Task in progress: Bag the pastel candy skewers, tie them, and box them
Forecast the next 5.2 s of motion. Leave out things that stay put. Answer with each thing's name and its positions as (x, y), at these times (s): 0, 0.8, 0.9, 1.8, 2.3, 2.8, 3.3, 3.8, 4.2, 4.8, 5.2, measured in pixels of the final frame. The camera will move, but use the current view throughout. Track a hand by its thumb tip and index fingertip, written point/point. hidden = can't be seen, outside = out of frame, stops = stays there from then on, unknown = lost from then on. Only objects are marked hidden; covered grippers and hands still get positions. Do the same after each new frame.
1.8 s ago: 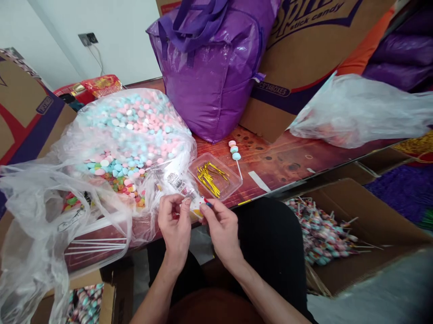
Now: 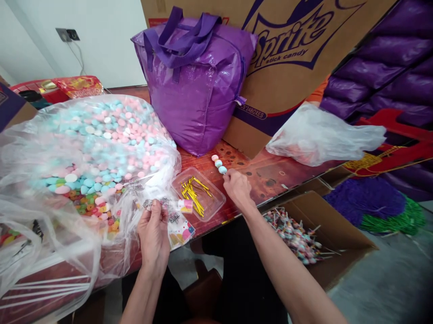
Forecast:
pastel candy skewer: (221, 167) (206, 222) (204, 223) (184, 226) (166, 225) (161, 216) (156, 219) (147, 215) (148, 209) (185, 208) (184, 210)
clear printed candy wrapper: (167, 206) (168, 207) (166, 209) (168, 218) (165, 220) (160, 207) (155, 210) (150, 205) (152, 200) (187, 198) (186, 201)
gold twist tie: hidden hidden hidden hidden hidden hidden hidden hidden (190, 189) (184, 224) (183, 226)
left hand: (159, 200)/(157, 205) (153, 203)/(153, 209) (154, 204)/(153, 211) (167, 210)/(170, 212) (156, 209)/(161, 210) (174, 220)/(179, 219) (172, 228)/(178, 222) (155, 225)/(155, 229) (157, 220)/(154, 224) (185, 224)/(177, 221) (181, 221)/(179, 223)
right hand: (227, 177)/(224, 178) (227, 229)/(224, 235) (226, 230)/(223, 236) (200, 233)/(200, 244) (193, 245)/(195, 260) (182, 242)/(182, 254) (174, 234)/(172, 248) (187, 190)/(183, 192) (191, 184)/(188, 189) (188, 221)/(188, 223) (187, 226)/(185, 230)

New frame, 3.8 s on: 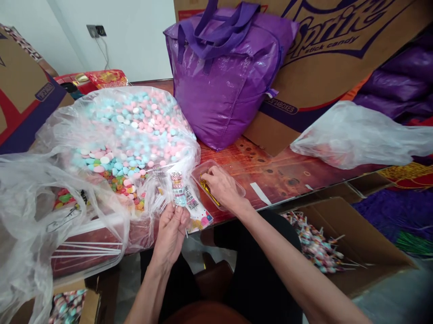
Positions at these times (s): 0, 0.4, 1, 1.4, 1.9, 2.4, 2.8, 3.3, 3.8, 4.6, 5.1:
pastel candy skewer: (179, 193) (179, 189) (210, 191) (210, 192) (216, 201) (214, 198) (211, 194) (214, 193) (209, 208) (393, 258) hidden
clear printed candy wrapper: (178, 187) (179, 184) (211, 185) (210, 188) (217, 195) (215, 194) (212, 189) (214, 189) (208, 204) (396, 253) hidden
gold twist tie: hidden (211, 179) (207, 208) (207, 209) (211, 220) (210, 215) (207, 211) (210, 218) (213, 232) (377, 276) hidden
stack of printed wrappers: (197, 212) (197, 212) (197, 212) (197, 212) (197, 212) (197, 212) (197, 212) (197, 212) (197, 212) (197, 212) (195, 199)
left hand: (183, 205)/(181, 209) (183, 201)/(179, 206) (209, 208)/(201, 205) (207, 205)/(202, 207) (214, 214)/(205, 220) (211, 214)/(208, 211) (212, 211)/(207, 210) (207, 206)/(211, 205) unknown
right hand: (208, 179)/(204, 182) (212, 175)/(209, 179) (212, 206)/(211, 208) (211, 210)/(208, 214) (215, 214)/(218, 221) (215, 213)/(217, 221) (218, 217)/(205, 211) (218, 211)/(214, 221) (224, 228)/(216, 238) (368, 282)/(342, 279) (253, 227)/(243, 224)

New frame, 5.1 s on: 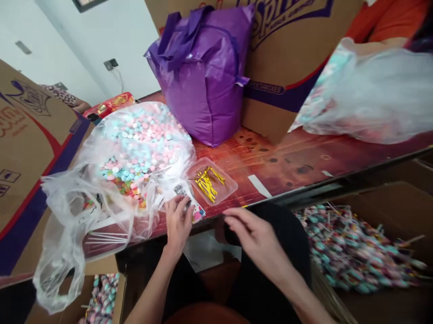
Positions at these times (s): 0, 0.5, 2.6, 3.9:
stack of printed wrappers: (185, 197) (183, 197) (143, 231) hidden
left hand: (191, 206)/(191, 198) (176, 195)/(165, 185) (156, 197)/(162, 197) (199, 190)/(193, 178)
right hand: (232, 219)/(224, 217) (190, 213)/(191, 201) (158, 224)/(137, 216) unknown

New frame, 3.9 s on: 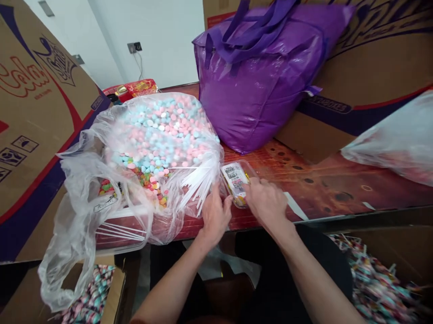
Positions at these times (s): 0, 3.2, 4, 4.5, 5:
large plastic bag of candies: (162, 153) (163, 158) (162, 160) (169, 163) (159, 164)
left hand: (232, 196)/(224, 182) (180, 171)/(185, 166) (213, 190)/(213, 184) (138, 205)/(141, 194) (102, 207)/(112, 203)

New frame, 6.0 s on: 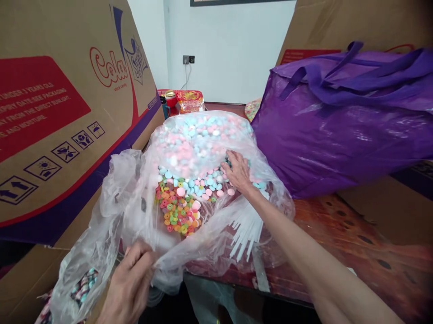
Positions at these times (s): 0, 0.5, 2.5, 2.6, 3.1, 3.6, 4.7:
large plastic bag of candies: (200, 184) (212, 185) (221, 190) stops
white skewer stick: hidden hidden (257, 236) (247, 238) (243, 237) (240, 239) (240, 241)
left hand: (149, 261)/(161, 265) (157, 269)/(166, 256) (214, 204)/(214, 209) (215, 202)/(215, 205) (212, 209)/(218, 206) (216, 217)/(222, 219) (218, 216)/(217, 209)
right hand: (224, 163)/(225, 152) (222, 173)/(225, 160) (259, 242)/(250, 240) (256, 247)/(247, 246) (254, 255)/(248, 258) (251, 256)/(243, 258) (248, 253)/(244, 263)

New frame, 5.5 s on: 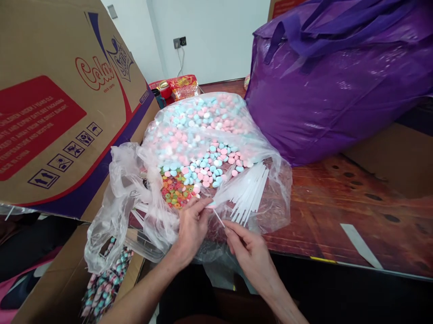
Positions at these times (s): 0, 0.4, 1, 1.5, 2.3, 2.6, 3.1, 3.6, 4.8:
white skewer stick: (219, 219) (222, 218) (214, 220) (215, 219) (213, 219) (220, 220) (222, 224) (209, 226) (233, 213)
pink marshmallow candy: (210, 206) (220, 216) (212, 217) (212, 216) (211, 217) (218, 217) (220, 222) (207, 224) (235, 217)
blue marshmallow candy: hidden (218, 211) (209, 214) (210, 213) (209, 213) (216, 213) (217, 217) (206, 219) (233, 212)
green gummy ring: hidden hidden hidden hidden (190, 203) (206, 205) (211, 209) (199, 212) (231, 209)
left hand: (209, 208)/(215, 201) (207, 212)/(218, 205) (186, 197)/(191, 196) (185, 202)/(190, 197) (189, 200)/(191, 194) (212, 207)/(204, 201) (214, 209)/(209, 205) (202, 213)/(197, 214) (214, 190)/(221, 188)
right hand: (225, 229)/(216, 225) (226, 224)/(218, 223) (220, 225)/(212, 226) (220, 225)/(213, 228) (220, 225)/(211, 229) (228, 227)/(217, 227) (230, 231)/(225, 239) (216, 233)/(211, 243) (238, 219)/(235, 230)

